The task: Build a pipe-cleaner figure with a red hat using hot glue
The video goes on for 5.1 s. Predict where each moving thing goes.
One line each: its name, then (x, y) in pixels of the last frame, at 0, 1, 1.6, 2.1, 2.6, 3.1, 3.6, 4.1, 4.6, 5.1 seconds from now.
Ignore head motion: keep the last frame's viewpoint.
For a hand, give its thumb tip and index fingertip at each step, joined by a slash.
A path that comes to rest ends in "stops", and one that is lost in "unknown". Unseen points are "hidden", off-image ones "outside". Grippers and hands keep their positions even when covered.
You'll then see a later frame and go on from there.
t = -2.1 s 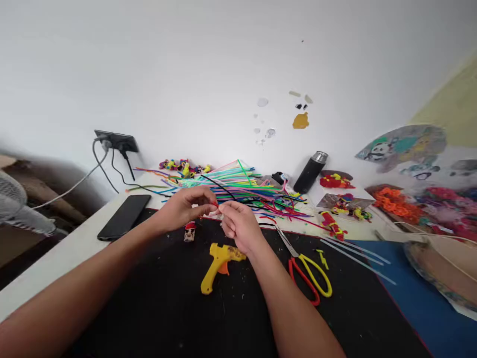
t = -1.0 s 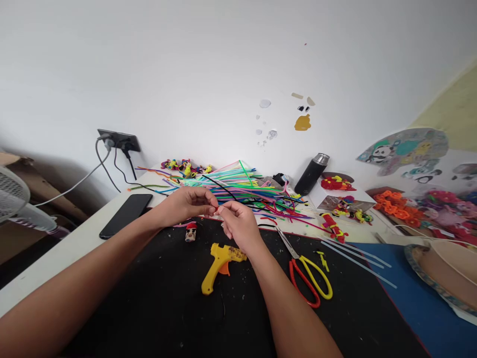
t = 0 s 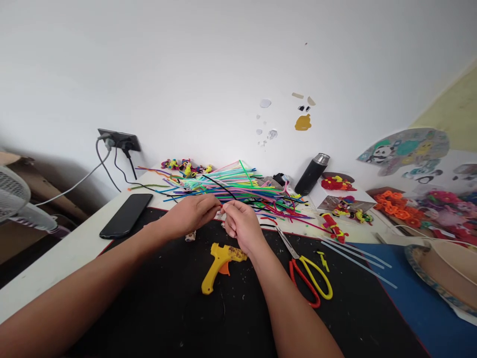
left hand: (217, 208)/(218, 211) (222, 207)/(213, 213) (222, 209)/(215, 213) (222, 202)/(215, 207) (222, 205)/(216, 208) (220, 201)/(213, 206) (221, 210)/(211, 213) (227, 204)/(217, 212) (221, 206)/(211, 211) (219, 207)/(210, 213)

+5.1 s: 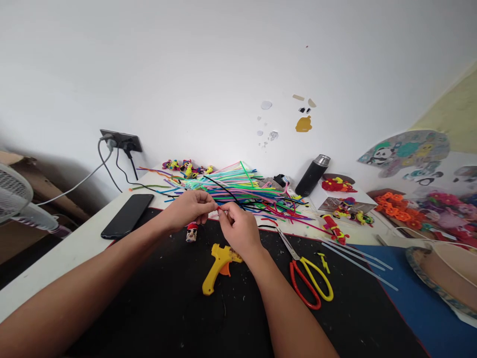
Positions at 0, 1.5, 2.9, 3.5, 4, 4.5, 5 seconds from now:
left hand: (220, 208)/(211, 213) (218, 207)/(222, 209) (225, 209)/(216, 211) (224, 206)/(217, 210) (221, 207)/(220, 213) (222, 209)/(222, 214) (225, 203)/(218, 207)
right hand: (220, 211)/(218, 214) (224, 209)/(223, 214) (224, 205)/(222, 208) (225, 204)/(225, 208) (225, 204)/(227, 209) (223, 207)/(227, 211) (223, 203)/(223, 207)

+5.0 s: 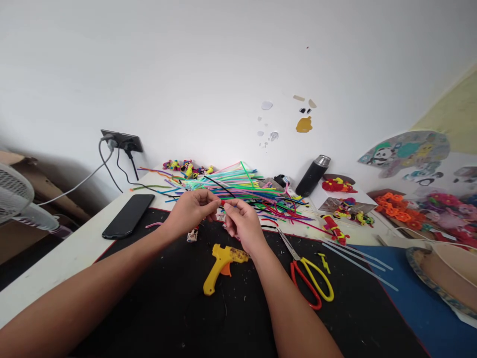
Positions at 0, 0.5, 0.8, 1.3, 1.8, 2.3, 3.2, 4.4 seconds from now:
left hand: (226, 203)/(219, 207) (225, 207)/(224, 207) (220, 207)/(222, 208) (217, 206)/(222, 208) (212, 209)/(222, 208) (221, 206)/(221, 208) (222, 207)/(220, 210) (211, 206)/(221, 207)

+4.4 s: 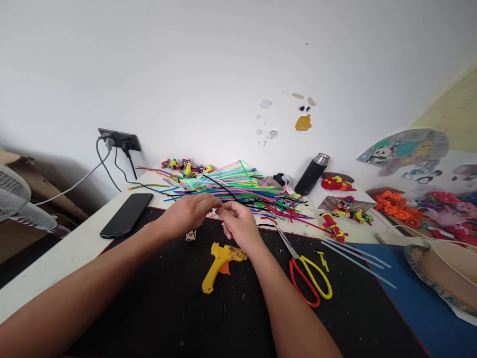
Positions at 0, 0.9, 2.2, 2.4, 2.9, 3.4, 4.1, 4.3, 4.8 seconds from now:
left hand: (209, 205)/(220, 206) (222, 203)/(216, 211) (219, 198)/(212, 207) (221, 207)/(212, 209) (216, 205)/(209, 207) (217, 207)/(209, 211) (216, 212)/(208, 213) (216, 213)/(209, 215) (219, 217)/(213, 220)
right hand: (217, 207)/(220, 215) (218, 208)/(220, 215) (220, 205)/(223, 211) (219, 207)/(221, 213) (226, 202)/(224, 207) (220, 206)/(221, 209) (219, 213)/(218, 217) (220, 215)/(219, 220) (222, 217)/(221, 221)

